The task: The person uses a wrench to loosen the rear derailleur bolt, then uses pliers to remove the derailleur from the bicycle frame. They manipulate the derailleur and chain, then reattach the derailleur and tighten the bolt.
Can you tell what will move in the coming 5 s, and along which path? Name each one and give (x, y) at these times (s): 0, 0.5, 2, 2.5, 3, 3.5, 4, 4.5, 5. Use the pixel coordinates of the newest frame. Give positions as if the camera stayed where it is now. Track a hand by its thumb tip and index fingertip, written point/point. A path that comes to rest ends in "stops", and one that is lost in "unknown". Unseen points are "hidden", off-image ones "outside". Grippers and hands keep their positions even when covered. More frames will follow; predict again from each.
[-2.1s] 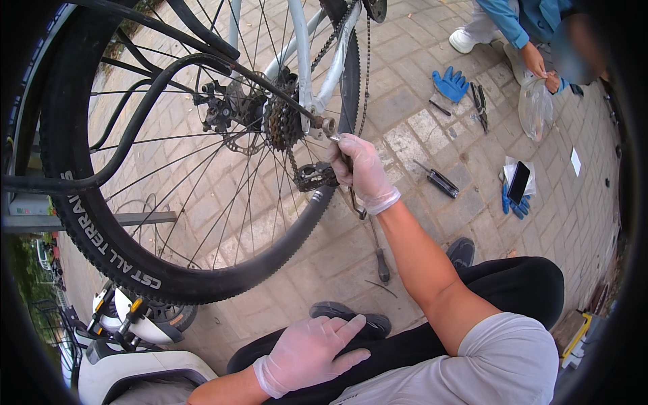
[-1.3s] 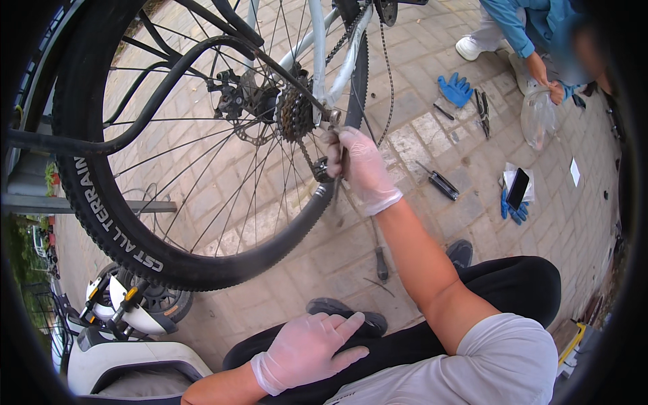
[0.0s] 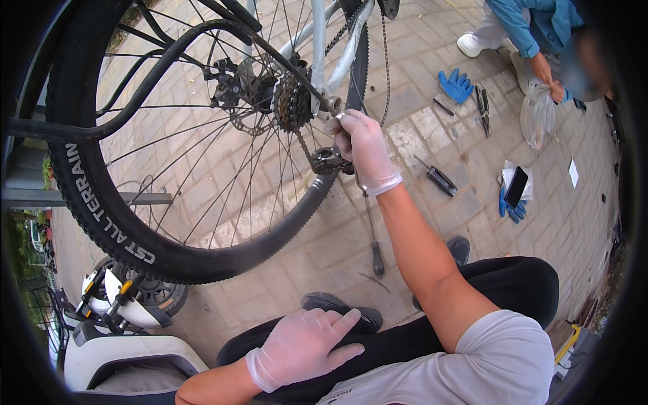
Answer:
silver offset ring wrench: (349, 150) (308, 176) (334, 145) (337, 158) (306, 176) (352, 152) (356, 146) (301, 179) (357, 147)
left hand: (357, 351)/(355, 317) (358, 349)/(357, 315) (343, 347)/(351, 315) (350, 346)/(350, 311) (349, 344)/(347, 308) (347, 339)/(342, 304) (347, 342)/(342, 308) (351, 339)/(346, 306) (322, 330)/(305, 289)
right hand: (344, 119)/(332, 132) (333, 120)/(327, 128) (326, 116)/(315, 133) (327, 120)/(315, 140) (330, 119)/(318, 131) (341, 119)/(332, 140) (344, 116)/(328, 132) (333, 119)/(320, 129) (345, 112)/(333, 132)

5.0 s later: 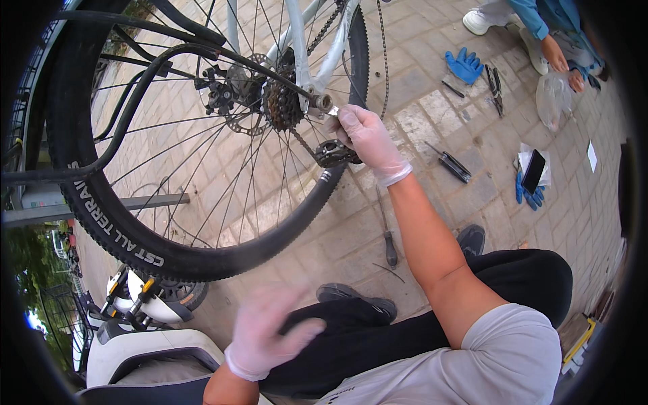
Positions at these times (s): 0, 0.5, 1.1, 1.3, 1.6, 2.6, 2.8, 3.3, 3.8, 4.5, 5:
silver offset ring wrench: (355, 140) (334, 160) (356, 141) (343, 139) (319, 159) (350, 139) (349, 138) (349, 148) (359, 135) (358, 138) (354, 138)
left hand: (320, 326)/(303, 287) (155, 279)/(139, 265) (154, 276)/(138, 264) (147, 271)/(135, 261) (140, 269)/(131, 261) (146, 276)/(133, 267) (151, 277)/(135, 266) (153, 278)/(137, 266) (156, 277)/(141, 265) (161, 276)/(142, 262) (161, 277)/(142, 260)
right hand: (340, 105)/(330, 126) (334, 110)/(318, 130) (338, 111)/(329, 132) (327, 111)/(321, 130) (321, 112)/(302, 132) (329, 111)/(320, 128) (333, 105)/(321, 126) (339, 109)/(327, 133) (341, 105)/(333, 125) (348, 103)/(339, 124) (348, 103)/(338, 122)

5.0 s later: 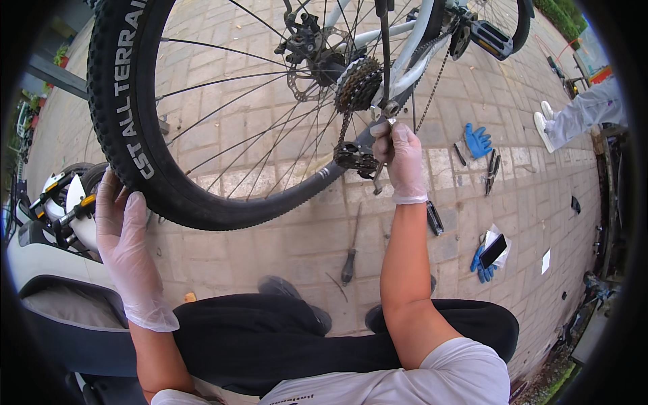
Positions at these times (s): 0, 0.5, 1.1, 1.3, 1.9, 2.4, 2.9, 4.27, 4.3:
silver offset ring wrench: (385, 152) (376, 164) (381, 161) (390, 152) (338, 165) (381, 153) (378, 155) (370, 145) (368, 146)
left hand: (132, 194)/(115, 164) (135, 193)/(117, 165) (131, 191)/(115, 167) (130, 194)/(114, 167) (133, 197)/(118, 169) (105, 185)/(97, 171) (109, 177)/(102, 167) (112, 176)/(114, 165) (112, 177)/(114, 167)
right hand: (397, 121)/(378, 132) (399, 119)/(381, 131) (402, 120)/(383, 134) (397, 120)/(383, 133) (393, 117)/(383, 123) (384, 121)/(364, 137) (379, 127)/(357, 141) (372, 124)/(351, 135) (370, 124)/(348, 139)

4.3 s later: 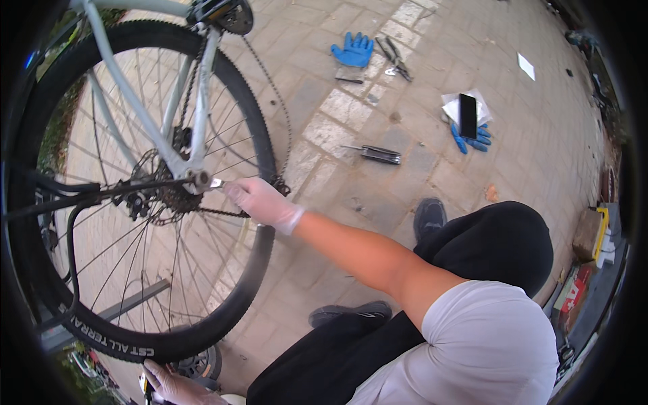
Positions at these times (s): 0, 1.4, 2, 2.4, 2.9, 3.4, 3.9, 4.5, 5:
silver offset ring wrench: (243, 194) (214, 247) (254, 185) (251, 187) (232, 229) (255, 187) (222, 244) (256, 188) (257, 176)
right hand: (220, 186)/(229, 203) (221, 192)/(213, 224) (235, 178)/(247, 194) (231, 178)/(243, 196) (231, 187)/(227, 222) (235, 178)/(246, 192) (221, 193)/(215, 224) (235, 181)/(245, 192) (234, 173)/(248, 186)

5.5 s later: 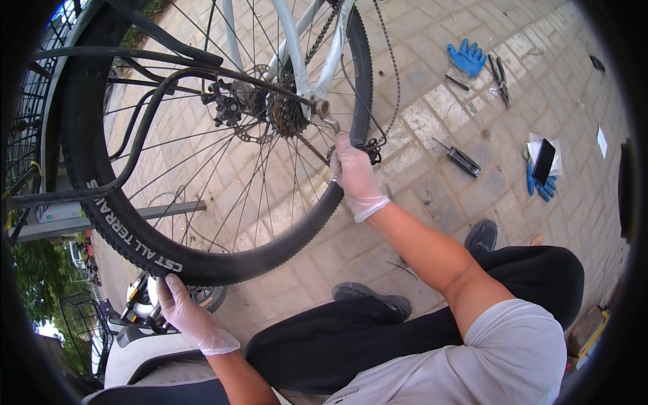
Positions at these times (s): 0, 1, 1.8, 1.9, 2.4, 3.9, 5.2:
silver offset ring wrench: (341, 160) (335, 169) (356, 146) (357, 146) (341, 161) (360, 149) (359, 136)
right hand: (341, 132)/(339, 165) (339, 152)/(324, 183) (344, 134)/(344, 148) (342, 136)/(344, 154) (341, 145)/(340, 178) (348, 139)/(354, 160) (346, 130)/(354, 135)

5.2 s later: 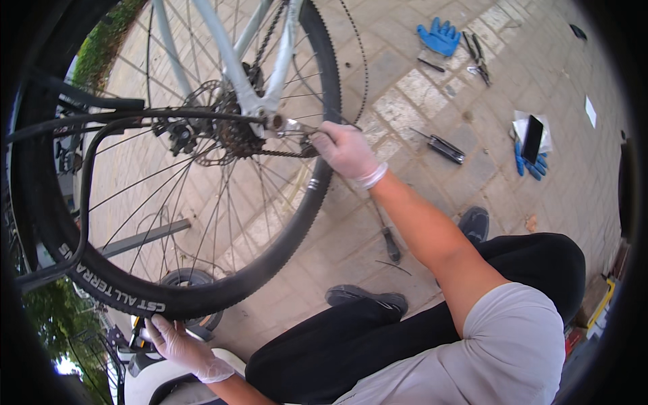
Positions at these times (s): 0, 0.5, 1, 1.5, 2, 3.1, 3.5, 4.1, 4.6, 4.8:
silver offset ring wrench: (326, 140) (313, 139) (294, 151) (289, 158) (284, 157) (326, 140) (323, 144) (356, 128) (447, 188) (437, 191)
left hand: (149, 319)/(147, 310) (159, 314)/(150, 307) (154, 310)/(139, 304) (141, 315)/(134, 314) (154, 301)/(145, 300) (137, 326)/(138, 299) (145, 320)/(150, 293) (146, 314)/(150, 293) (300, 328)/(280, 284) (335, 319)/(318, 277)
right hand: (310, 136)/(321, 139) (301, 142)/(310, 145) (282, 152)/(293, 152) (275, 161)/(290, 165) (276, 159)/(279, 160) (311, 142)/(326, 153) (315, 147)/(319, 166) (340, 137)/(342, 155) (446, 199)/(457, 194) (426, 197)/(429, 181)

